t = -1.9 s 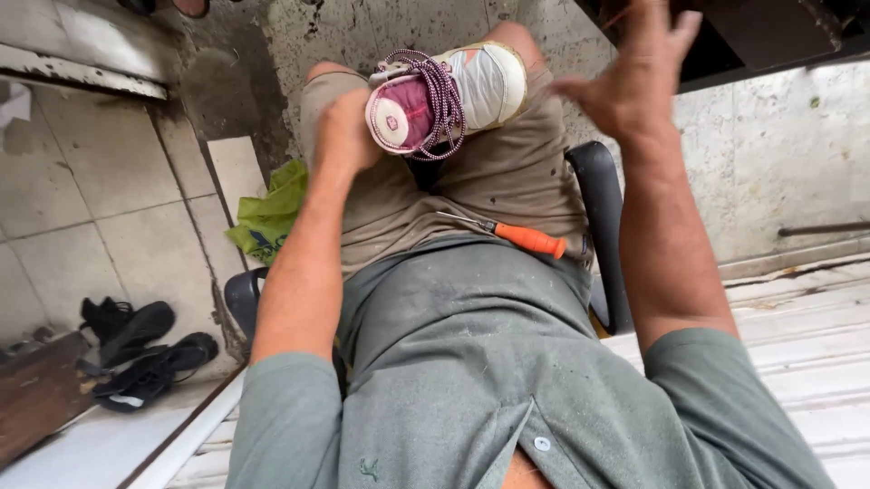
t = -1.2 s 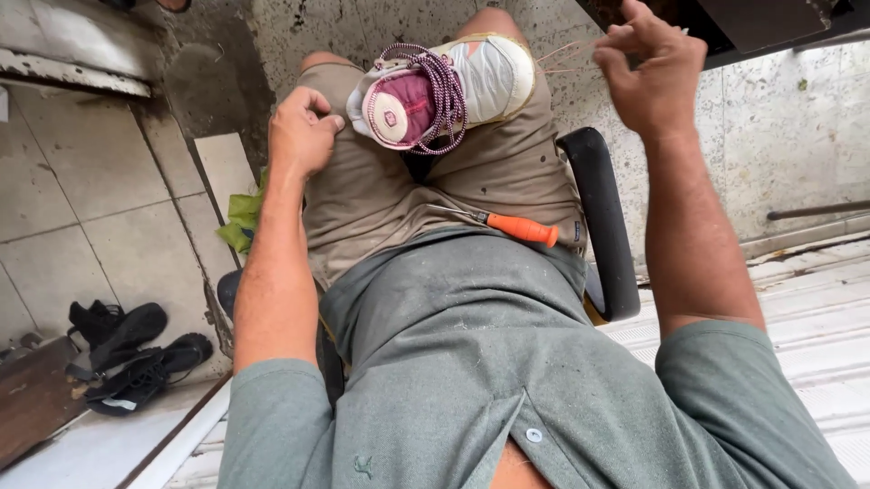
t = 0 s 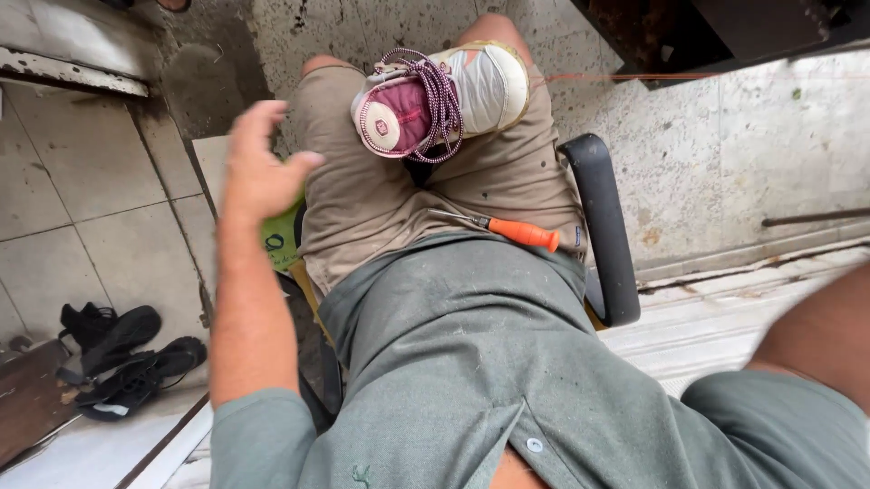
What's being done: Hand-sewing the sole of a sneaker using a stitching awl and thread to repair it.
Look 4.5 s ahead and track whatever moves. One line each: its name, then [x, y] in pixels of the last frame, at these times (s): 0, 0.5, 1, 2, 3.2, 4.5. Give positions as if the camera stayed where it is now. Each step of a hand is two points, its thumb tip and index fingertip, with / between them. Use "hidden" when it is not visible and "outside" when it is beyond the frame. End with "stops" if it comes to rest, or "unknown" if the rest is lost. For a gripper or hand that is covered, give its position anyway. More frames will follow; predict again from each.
orange-handled stitching awl: [514, 230] [514, 230] [514, 230] [559, 177] [536, 161] [527, 129]
orange sewing thread: [639, 77] [358, 151] [301, 154] [485, 100] stops
left hand: [317, 165]/[283, 112] [325, 169]/[340, 191] [194, 169]/[205, 204] [465, 123]/[471, 44] [465, 134]/[464, 55] [454, 137]/[455, 83]

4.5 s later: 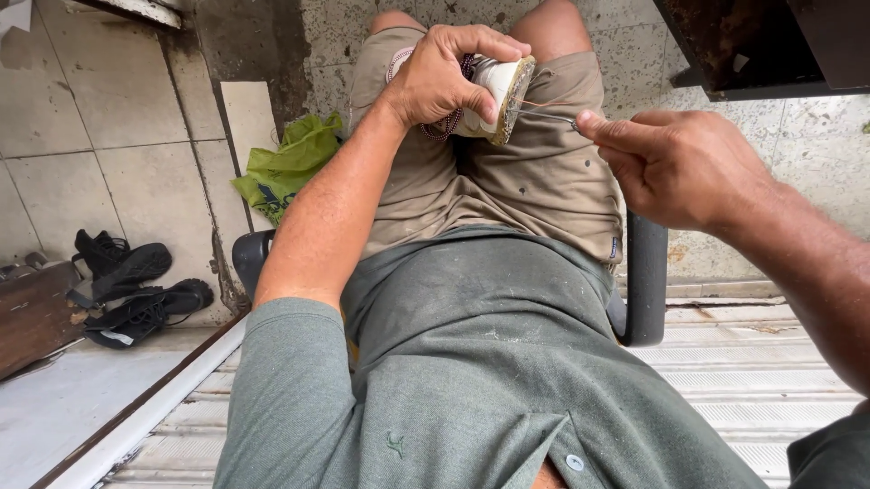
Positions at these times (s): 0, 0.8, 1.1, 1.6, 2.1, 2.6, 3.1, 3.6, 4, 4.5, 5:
white and pink sneaker: [487, 92] [492, 84] [491, 93] [521, 112] [514, 64] [521, 68] [516, 66] [515, 65] [505, 72] [518, 62] [519, 62]
orange-handled stitching awl: [587, 125] [582, 118] [633, 139] [686, 142] [675, 116] [678, 102] [666, 106] [666, 116] [632, 112] hidden hidden
left hand: [505, 122]/[517, 61] [509, 117]/[518, 60] [443, 66]/[392, 32] [445, 102]/[492, 84] [431, 82]/[484, 67] [441, 92]/[499, 88] [480, 19]/[553, 32] [490, 7]/[565, 32] [489, 13]/[557, 38] [495, 14]/[556, 27] [513, 1]/[572, 26]
right hand: [605, 147]/[580, 119] [599, 146]/[574, 122] [651, 154]/[635, 127] [690, 155]/[679, 128] [676, 123]/[666, 94] [696, 119]/[672, 94] [679, 125]/[659, 94] [659, 125]/[642, 93] [641, 128]/[625, 97] [617, 78]/[618, 83] [608, 59]/[614, 69]

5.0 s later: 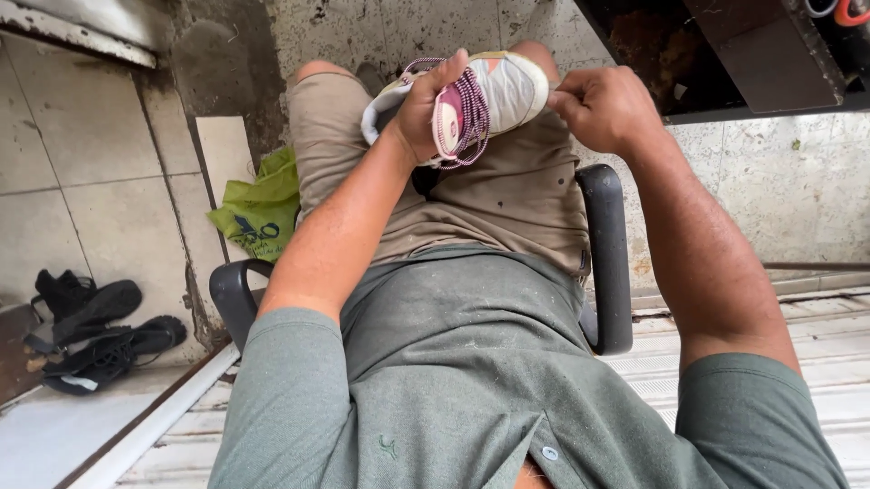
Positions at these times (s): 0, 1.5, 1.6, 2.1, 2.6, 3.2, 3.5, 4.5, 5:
white and pink sneaker: [473, 102] [467, 98] [469, 101] [471, 98] [477, 109] [465, 103] [446, 113] stops
orange-handled stitching awl: hidden hidden hidden [560, 91] [571, 104] [586, 131] [571, 119] [513, 245] [513, 245]
orange sewing thread: hidden [395, 112] [405, 124] hidden hidden hidden [512, 100] [514, 93] [519, 108]
left hand: [463, 51]/[516, 71] [312, 88]/[304, 70] [372, 97]/[396, 72] [420, 44]/[502, 69] [451, 69]/[515, 75] [423, 64]/[474, 76] [422, 56]/[460, 82] [418, 71]/[472, 80] [423, 72]/[474, 85]
right hand: [552, 97]/[559, 104] [503, 98]/[518, 70] [503, 101]/[519, 74] [560, 96]/[563, 95] [559, 106]/[560, 113] [543, 104]/[550, 100] [499, 122]/[538, 118] [549, 79]/[577, 62] [617, 146]/[605, 138]

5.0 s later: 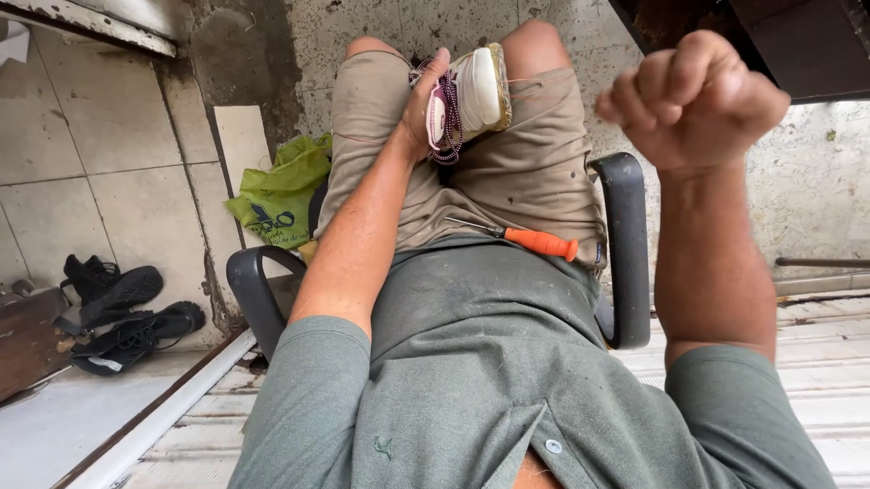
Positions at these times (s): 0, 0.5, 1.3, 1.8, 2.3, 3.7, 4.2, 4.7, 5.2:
white and pink sneaker: [465, 98] [467, 89] [503, 102] [499, 84] [499, 84] [503, 79] [485, 71] [485, 52] [486, 51]
orange-handled stitching awl: [530, 239] [530, 239] [530, 239] [530, 239] [530, 239] [530, 239] [532, 221] [587, 175] [568, 149]
orange sewing thread: [546, 82] [632, 167] [662, 70] [656, 76] [619, 61] [167, 268] [315, 188] [540, 65] [540, 65]
left hand: [444, 49]/[497, 63] [452, 52]/[501, 69] [449, 76]/[481, 100] [182, 160]/[162, 158] [121, 161]/[104, 155] [134, 243]/[112, 245] [582, 126]/outside [505, 103]/[526, 11] [502, 107]/[522, 14]
right hand: [651, 121]/[638, 113] [715, 204]/[685, 198] [762, 64]/[795, 41] [748, 76]/[768, 69] [773, 136]/[850, 82] [551, 89]/[606, 34] [541, 233]/[551, 217] [596, 200]/[591, 170] [562, 166]/[566, 142]

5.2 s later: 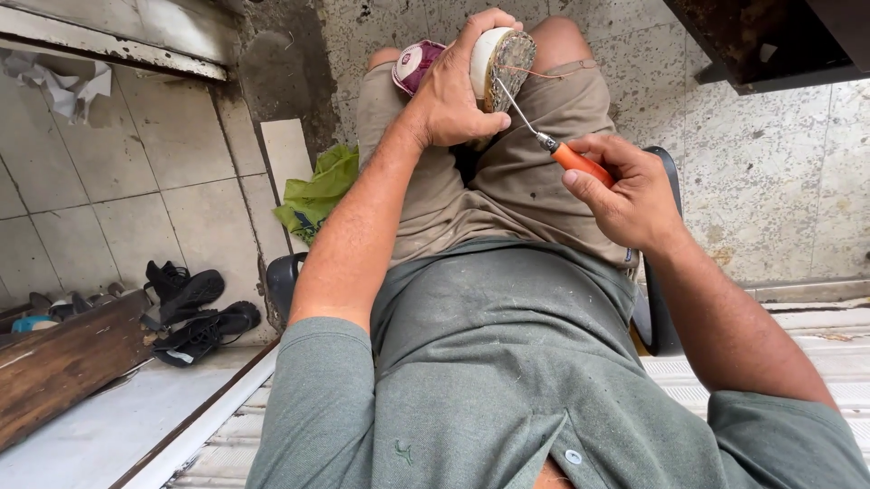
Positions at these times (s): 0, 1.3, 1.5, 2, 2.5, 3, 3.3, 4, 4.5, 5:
white and pink sneaker: [478, 68] [479, 73] [475, 91] [477, 99] [476, 97] [476, 95] [477, 95] [517, 107] [514, 114] [524, 115]
orange-handled stitching awl: [570, 159] [568, 140] [579, 135] [587, 118] [582, 117] [573, 115] [568, 119] [678, 115] [677, 120] [682, 133]
left hand: [501, 120]/[512, 28] [492, 120]/[503, 13] [482, 95]/[502, 25] [491, 101]/[504, 35] [492, 102]/[504, 43] [494, 101]/[501, 46] [494, 99]/[501, 44] [453, 115]/[450, 115] [459, 101]/[475, 88] [459, 79]/[535, 81]
right hand: [565, 176]/[570, 150] [578, 149]/[565, 126] [591, 143]/[574, 116] [612, 119]/[589, 103] [599, 115]/[580, 99] [591, 121]/[571, 105] [584, 120]/[565, 103] [694, 114]/[681, 98] [688, 121]/[672, 104] [697, 137]/[672, 114]

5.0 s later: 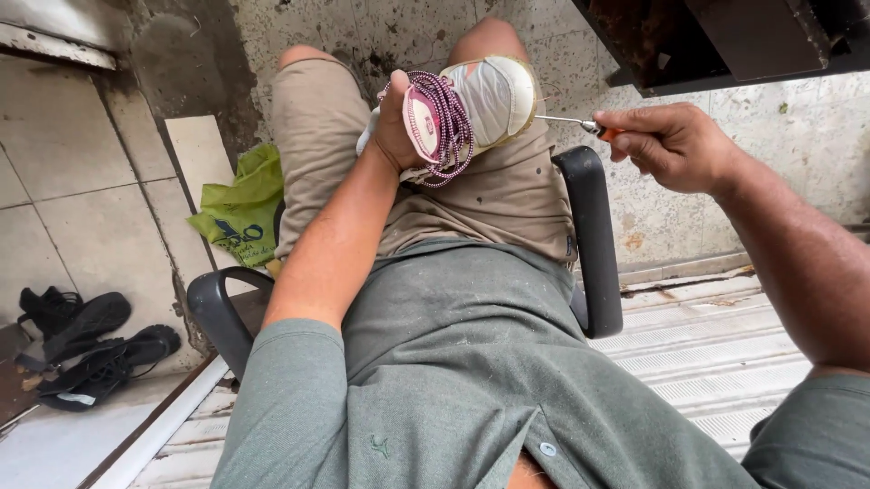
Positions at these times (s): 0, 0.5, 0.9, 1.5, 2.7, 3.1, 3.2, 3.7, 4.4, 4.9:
white and pink sneaker: [462, 114] [451, 118] [466, 119] [449, 91] [435, 92] [446, 93] [446, 95] [436, 97] [448, 100] [432, 122]
orange-handled stitching awl: [608, 133] [580, 132] [572, 140] [557, 85] hidden hidden hidden [525, 74] [600, 76] [572, 113]
left hand: [395, 76]/[470, 80] [397, 69]/[482, 78] [435, 84]/[501, 92] [429, 27]/[498, 42] [262, 103]/[259, 110] [303, 81]/[324, 86] [382, 92]/[395, 85] [382, 46]/[441, 82] [413, 59]/[460, 76] [380, 77]/[435, 87]
right hand: [619, 137]/[597, 115] [595, 140]/[570, 112] [559, 153]/[554, 127] [525, 92]/[549, 44] [488, 66]/[507, 46] [486, 70]/[508, 50] [486, 73]/[508, 52] [528, 75]/[532, 76] [524, 70]/[527, 65] [504, 120]/[520, 107]

